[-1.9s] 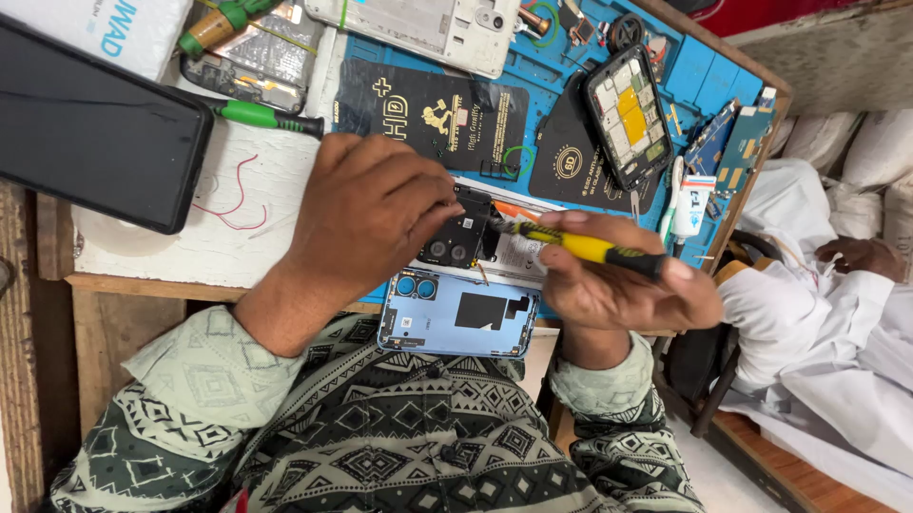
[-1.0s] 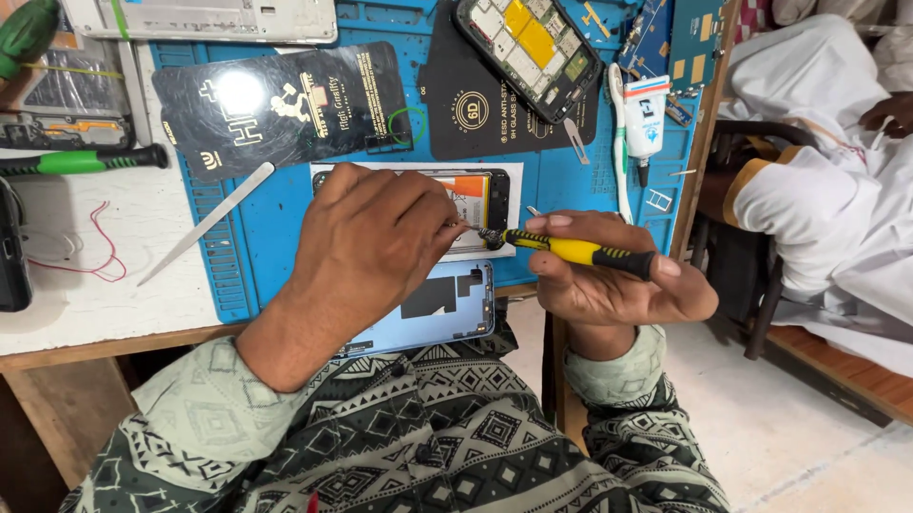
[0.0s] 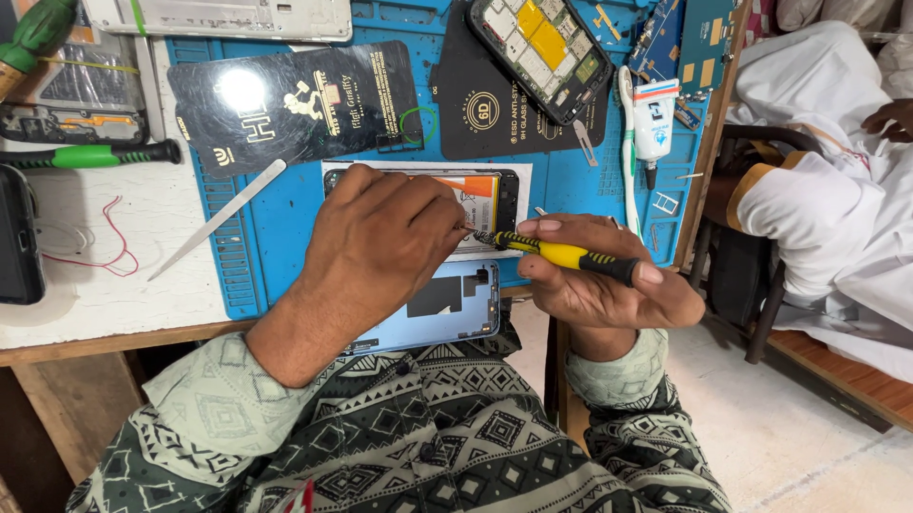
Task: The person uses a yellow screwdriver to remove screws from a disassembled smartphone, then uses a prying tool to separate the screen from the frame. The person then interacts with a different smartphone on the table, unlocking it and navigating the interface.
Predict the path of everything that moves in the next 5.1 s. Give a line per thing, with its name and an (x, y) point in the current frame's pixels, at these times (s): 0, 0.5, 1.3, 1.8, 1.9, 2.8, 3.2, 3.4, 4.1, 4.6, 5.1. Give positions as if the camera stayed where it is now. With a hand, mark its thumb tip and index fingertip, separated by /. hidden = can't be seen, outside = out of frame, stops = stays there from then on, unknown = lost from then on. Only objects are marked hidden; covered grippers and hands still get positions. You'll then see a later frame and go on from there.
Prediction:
yellow and black screwdriver: (556, 254) (560, 251) (592, 238) (577, 217) (557, 232) (573, 218) (568, 222) (548, 238) (557, 221) (553, 225) (562, 220)
left hand: (463, 229)/(449, 225) (469, 237)/(449, 225) (434, 222)/(421, 210) (419, 225)/(399, 214) (415, 231)/(393, 218) (370, 219)/(342, 206) (370, 221)/(344, 206) (371, 221)/(344, 208) (366, 218)/(337, 207) stops
right hand: (530, 253)/(629, 265) (528, 251)/(628, 264) (572, 242)/(657, 258) (535, 245)/(653, 220) (541, 254)/(598, 225) (536, 254)/(654, 233) (534, 253)/(628, 226) (541, 258)/(600, 242) (536, 258)/(615, 226) (533, 262)/(623, 236) (532, 254)/(627, 225)

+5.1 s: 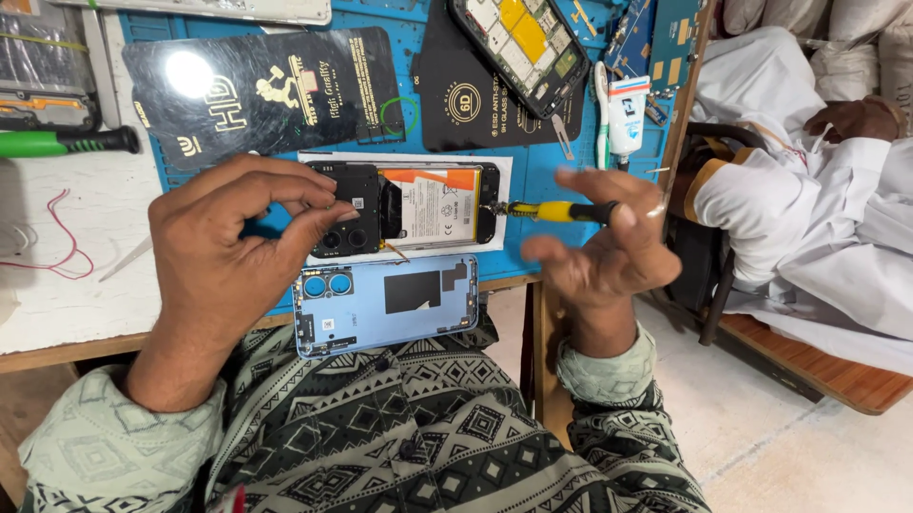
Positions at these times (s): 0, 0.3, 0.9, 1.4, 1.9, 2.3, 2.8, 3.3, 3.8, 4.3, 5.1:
yellow and black screwdriver: (552, 211) (558, 207) (436, 206) (437, 207) (457, 205) (459, 180) (439, 175) (407, 168) (414, 157) (421, 152) (409, 165)
left hand: (348, 207)/(324, 197) (350, 206)/(325, 196) (353, 215)/(328, 201) (348, 214)/(324, 206) (349, 215)/(329, 206) (370, 234)/(347, 178) (371, 233)/(347, 176) (359, 257)/(350, 168) (355, 265)/(342, 155) (356, 262)/(338, 145) (345, 265)/(341, 146)
right hand: (521, 245)/(617, 216) (529, 214)/(629, 204) (420, 220)/(521, 195) (421, 218)/(522, 197) (475, 204)/(472, 157) (443, 189)/(528, 185) (424, 192)/(501, 179) (382, 202)/(463, 146) (387, 193)/(475, 124) (381, 180)/(481, 117) (385, 201)/(458, 135)

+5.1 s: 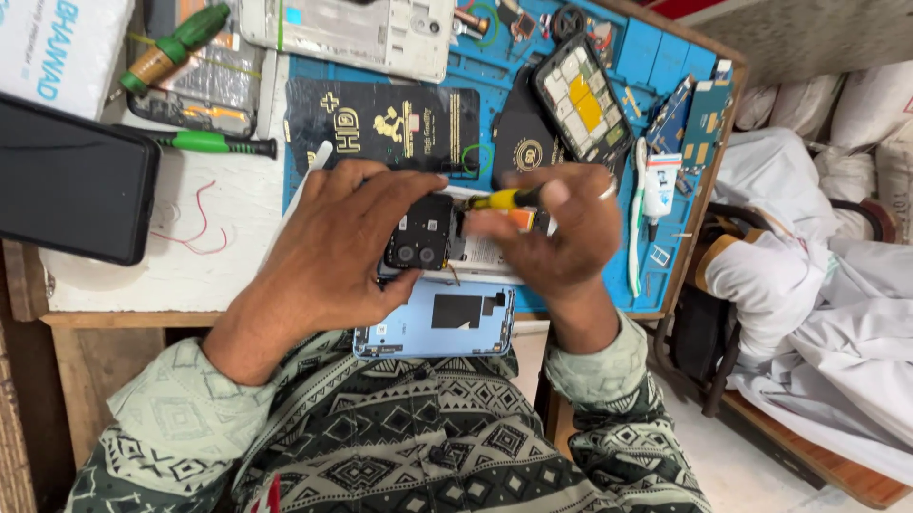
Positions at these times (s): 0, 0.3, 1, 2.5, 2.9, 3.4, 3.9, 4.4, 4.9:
yellow and black screwdriver: (501, 200) (487, 204) (583, 145) (482, 178) (477, 172) (507, 143) (446, 138) (436, 121) (473, 152)
left hand: (414, 278)/(435, 176) (408, 286)/(430, 181) (412, 283)/(427, 183) (413, 274)/(423, 177) (415, 279)/(422, 166) (415, 297)/(405, 178) (359, 263)/(340, 208) (362, 224)/(349, 178) (393, 194)/(374, 164)
right hand: (467, 227)/(554, 180) (471, 243)/(534, 198) (560, 162)/(590, 114) (443, 195)/(447, 182) (441, 201)/(446, 185) (496, 170)/(480, 133) (412, 156)/(433, 107) (402, 136)/(423, 92) (440, 168)/(470, 117)

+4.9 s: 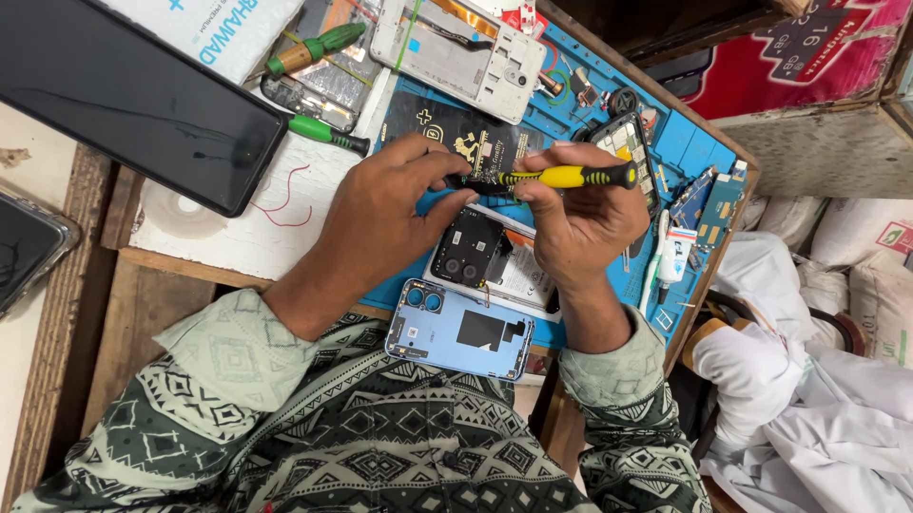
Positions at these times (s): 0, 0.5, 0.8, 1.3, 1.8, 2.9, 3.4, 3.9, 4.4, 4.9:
yellow and black screwdriver: (556, 177) (557, 182) (575, 182) (590, 168) (589, 174) (571, 226) (591, 225) (584, 225) (569, 217) (561, 218)
left hand: (472, 199)/(463, 170) (461, 183)/(462, 171) (462, 175)/(464, 167) (472, 200)/(466, 158) (475, 183)/(470, 170) (457, 283)/(486, 198) (448, 282)/(482, 215) (446, 290)/(490, 204) (449, 285)/(485, 214) (451, 285)/(469, 225)
right hand: (525, 184)/(561, 147) (523, 189)/(560, 153) (543, 193)/(580, 152) (561, 174)/(592, 141) (561, 181)/(591, 151) (535, 230)/(630, 229) (552, 232)/(653, 230) (543, 239)/(645, 228) (533, 258)/(632, 228) (518, 242)/(624, 226)

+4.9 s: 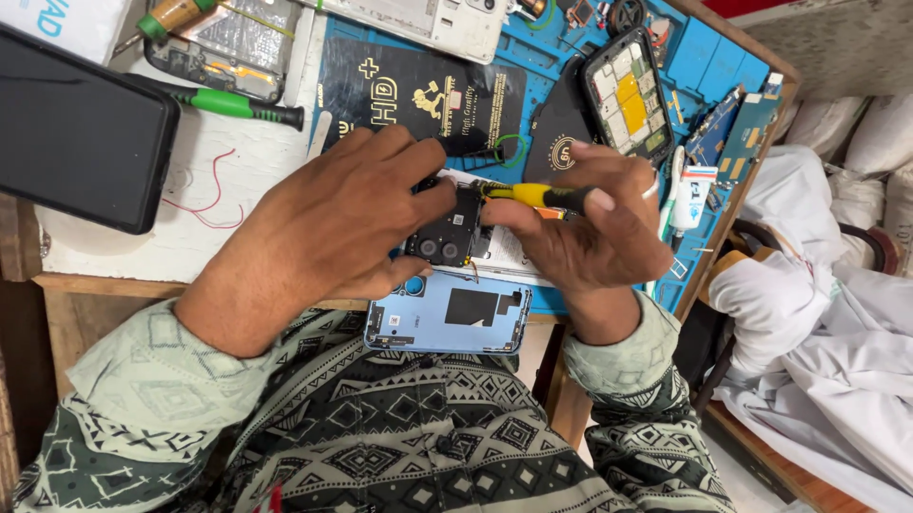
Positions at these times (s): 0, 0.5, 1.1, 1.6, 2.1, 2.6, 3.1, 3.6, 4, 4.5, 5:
yellow and black screwdriver: (528, 194) (526, 180) (514, 178) (517, 188) (565, 117) (541, 128) (562, 170) (564, 168) (570, 163) (499, 243) (464, 256)
left hand: (418, 273)/(429, 204) (416, 277)/(437, 207) (412, 274)/(432, 195) (409, 274)/(441, 161) (396, 224)/(400, 146) (414, 184)/(419, 138) (458, 166)/(448, 149) (455, 158)/(445, 148) (450, 157)/(447, 142) (441, 149)/(432, 140) (442, 151)/(430, 140)
right hand: (482, 225)/(604, 202) (479, 206)/(606, 172) (487, 228)/(571, 175) (493, 230)/(583, 181) (539, 135)/(646, 109) (522, 132)/(620, 112) (552, 187)/(651, 184) (550, 192)/(652, 182) (564, 179)/(674, 174) (497, 250)/(562, 242) (445, 287)/(500, 264)

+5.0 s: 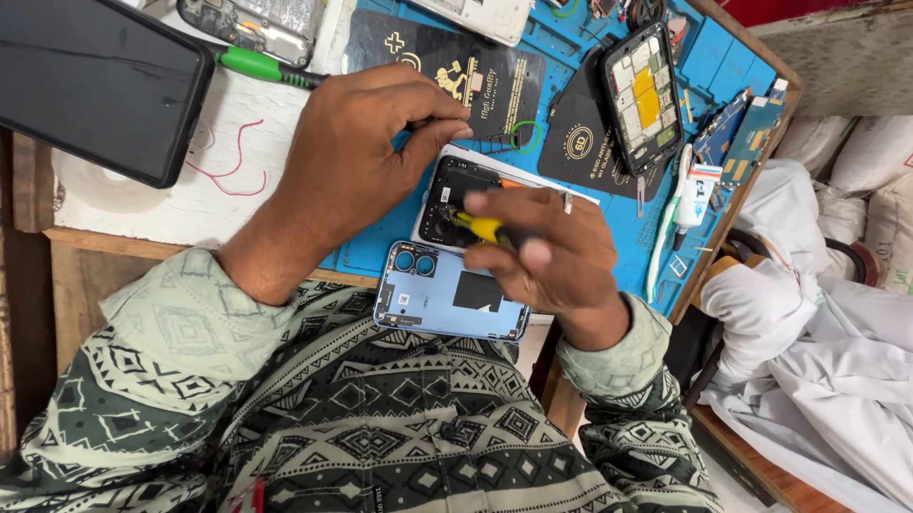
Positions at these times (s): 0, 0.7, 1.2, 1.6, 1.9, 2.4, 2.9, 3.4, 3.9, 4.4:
yellow and black screwdriver: (486, 229) (502, 204) (498, 205) (480, 224) (502, 210) (494, 210) (599, 155) (595, 150) (545, 190) (516, 190)
left hand: (466, 126)/(455, 115) (465, 133)/(450, 117) (463, 136)/(450, 124) (466, 137)/(453, 123) (466, 135)/(454, 126) (467, 142)/(453, 129) (478, 159)/(460, 142) (476, 157)/(459, 143) (462, 131)/(455, 122) (465, 109)/(459, 98)
right hand: (462, 263)/(527, 235) (458, 240)/(576, 194) (453, 237)/(562, 172) (466, 252)/(537, 202) (464, 238)/(567, 195) (458, 228)/(535, 176) (573, 169)/(702, 158) (566, 165)/(689, 154) (525, 199)/(615, 197) (492, 212)/(566, 187)

